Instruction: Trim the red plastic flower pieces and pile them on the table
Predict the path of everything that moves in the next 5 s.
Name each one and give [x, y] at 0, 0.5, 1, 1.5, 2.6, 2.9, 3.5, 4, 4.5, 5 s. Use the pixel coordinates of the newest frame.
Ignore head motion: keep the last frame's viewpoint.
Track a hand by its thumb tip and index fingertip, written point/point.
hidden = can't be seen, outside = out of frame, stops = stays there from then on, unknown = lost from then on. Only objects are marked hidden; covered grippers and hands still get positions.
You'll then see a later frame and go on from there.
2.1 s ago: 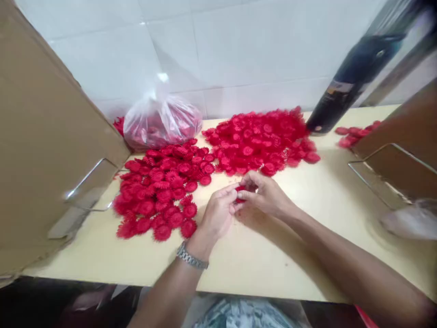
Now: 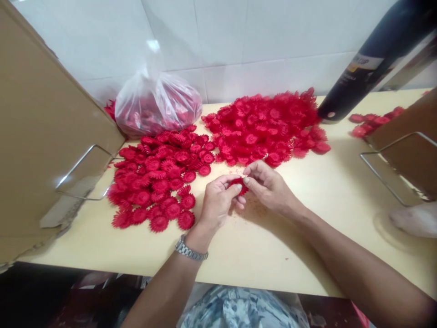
stack of red plastic flower pieces: [238, 186] [236, 189] [240, 184] [236, 189] [241, 186] [242, 184] [235, 183] [217, 178] [222, 183] [236, 190]
left hand: [245, 187]/[244, 179] [237, 178]/[230, 193] [248, 184]/[244, 184] [239, 178]/[233, 192] [242, 179]/[236, 189] [241, 180]/[237, 188] [234, 178]/[230, 187] [229, 177]/[220, 175] [232, 183]/[232, 178] [251, 191]/[252, 188]
right hand: [243, 180]/[244, 179] [241, 185]/[241, 183] [247, 178]/[253, 181] [240, 187]/[246, 180] [243, 185]/[248, 190] [248, 184]/[247, 187] [244, 180]/[246, 183] [251, 170]/[253, 175] [247, 174]/[253, 183] [242, 177]/[257, 189]

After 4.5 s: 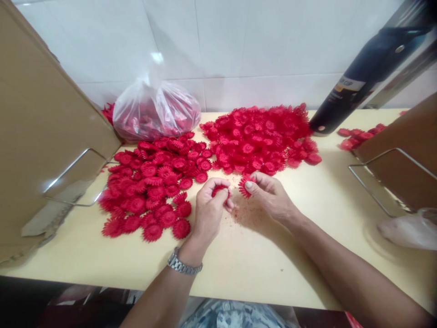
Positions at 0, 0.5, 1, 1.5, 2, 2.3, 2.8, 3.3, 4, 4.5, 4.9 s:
stack of red plastic flower pieces: [219, 191] [233, 198] [229, 196] [227, 194] [219, 184] [223, 188] [227, 193] [226, 186] [232, 187] [236, 194] [223, 198]
red plastic flower piece: [246, 187] [248, 187] [245, 188] [249, 193] [244, 189] [248, 194] [241, 190] [264, 167] hidden hidden hidden
left hand: [229, 192]/[229, 187] [248, 200]/[248, 198] [239, 196]/[243, 193] [240, 193]/[239, 195] [221, 181]/[218, 188] [227, 186]/[227, 189] [240, 193]/[237, 195] [230, 187]/[224, 189] [232, 189]/[232, 188] [236, 191]/[235, 193] [227, 184]/[227, 181]
right hand: [244, 183]/[250, 192] [240, 186]/[254, 199] [242, 191]/[244, 197] [236, 198]/[252, 201] [243, 189]/[248, 195] [244, 186]/[253, 198] [242, 193]/[247, 204] [265, 161]/[263, 161] [249, 178]/[248, 168] [244, 192]/[232, 181] [262, 153]/[255, 152]

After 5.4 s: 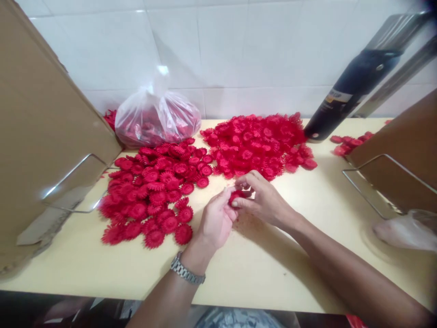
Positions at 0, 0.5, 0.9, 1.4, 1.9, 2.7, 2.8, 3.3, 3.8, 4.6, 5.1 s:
stack of red plastic flower pieces: [236, 198] [239, 200] [235, 197] [237, 197] [233, 195] [236, 195] [231, 196] [226, 191] [235, 197] stops
left hand: [234, 186]/[245, 185] [241, 197]/[244, 188] [235, 193]/[237, 188] [237, 194]/[241, 188] [233, 191]/[235, 192] [235, 194]/[235, 187] [233, 192]/[232, 188] [229, 187]/[226, 186] [236, 192]/[239, 190] [235, 195]/[236, 188] [238, 195]/[241, 189]
right hand: [235, 200]/[236, 191] [242, 191]/[234, 193] [271, 163]/[267, 152] [242, 190]/[237, 193] [269, 167]/[263, 161] [249, 185]/[241, 189] [268, 172]/[258, 172] [263, 194]/[262, 197] [248, 186]/[250, 180] [256, 185]/[243, 182] [235, 197]/[239, 198]

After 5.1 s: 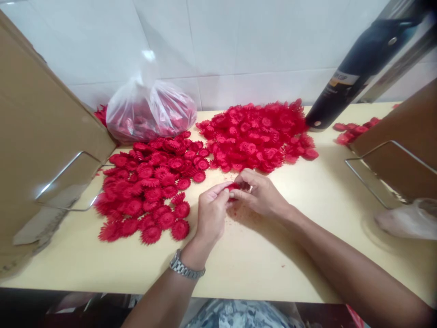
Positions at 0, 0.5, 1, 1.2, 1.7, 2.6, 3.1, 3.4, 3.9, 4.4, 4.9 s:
left hand: [234, 190]/[237, 183] [228, 190]/[230, 180] [225, 186]/[226, 180] [228, 185]/[229, 183] [233, 190]/[237, 181] [229, 186]/[234, 179] [228, 190]/[231, 180] [226, 185]/[226, 179] [231, 186]/[236, 183] [225, 186]/[229, 180] [225, 184]/[230, 182]
right hand: [231, 192]/[235, 192] [240, 185]/[232, 187] [268, 166]/[260, 165] [269, 157]/[269, 144] [233, 191]/[239, 188] [238, 186]/[240, 185] [241, 186]/[232, 188] [255, 170]/[244, 171] [231, 193]/[235, 191] [245, 185]/[232, 184] [256, 166]/[257, 164]

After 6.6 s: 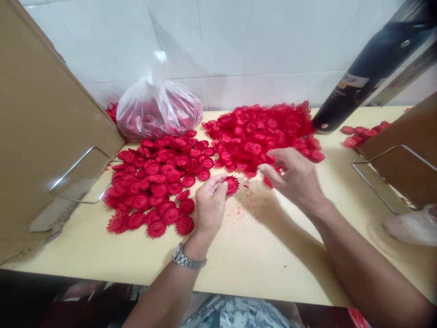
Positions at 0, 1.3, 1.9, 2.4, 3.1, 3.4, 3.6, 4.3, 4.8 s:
stack of red plastic flower pieces: [231, 185] [234, 185] [239, 190] [240, 190] [238, 192] [229, 188] [239, 186] [240, 190] [244, 186]
left hand: [229, 183]/[229, 175] [227, 182]/[226, 178] [235, 186]/[237, 181] [237, 186]/[238, 188] [235, 188]/[235, 194] [228, 183]/[228, 189] [234, 182]/[236, 188] [238, 185]/[237, 190] [244, 181]/[241, 183]
right hand: [259, 167]/[266, 166] [254, 179]/[241, 172] [238, 188]/[241, 193] [251, 192]/[239, 193] [249, 189]/[237, 178] [270, 173]/[259, 168] [286, 158]/[281, 140] [241, 187]/[242, 189] [239, 185]/[243, 185]

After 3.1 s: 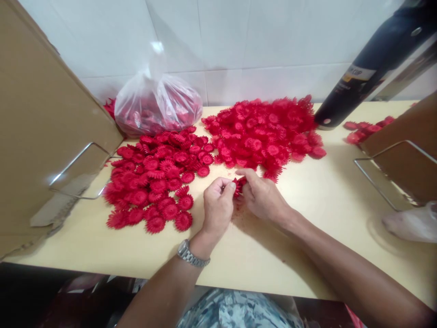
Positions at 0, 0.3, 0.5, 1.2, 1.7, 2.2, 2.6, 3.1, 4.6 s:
stack of red plastic flower pieces: [238, 188] [228, 184] [238, 182] [239, 186] [243, 182] [237, 184] [239, 187] [239, 186] [238, 181]
left hand: [235, 184]/[234, 190] [227, 178]/[227, 185] [233, 178]/[235, 184] [237, 181]/[236, 186] [243, 177]/[240, 178] [240, 181]/[236, 185] [235, 182]/[236, 192] stops
right hand: [248, 185]/[236, 174] [270, 169]/[259, 164] [286, 153]/[282, 135] [240, 183]/[241, 185] [238, 180]/[242, 180] [233, 192]/[235, 183] [243, 186]/[236, 179] [276, 158]/[268, 151] [236, 187]/[241, 187]

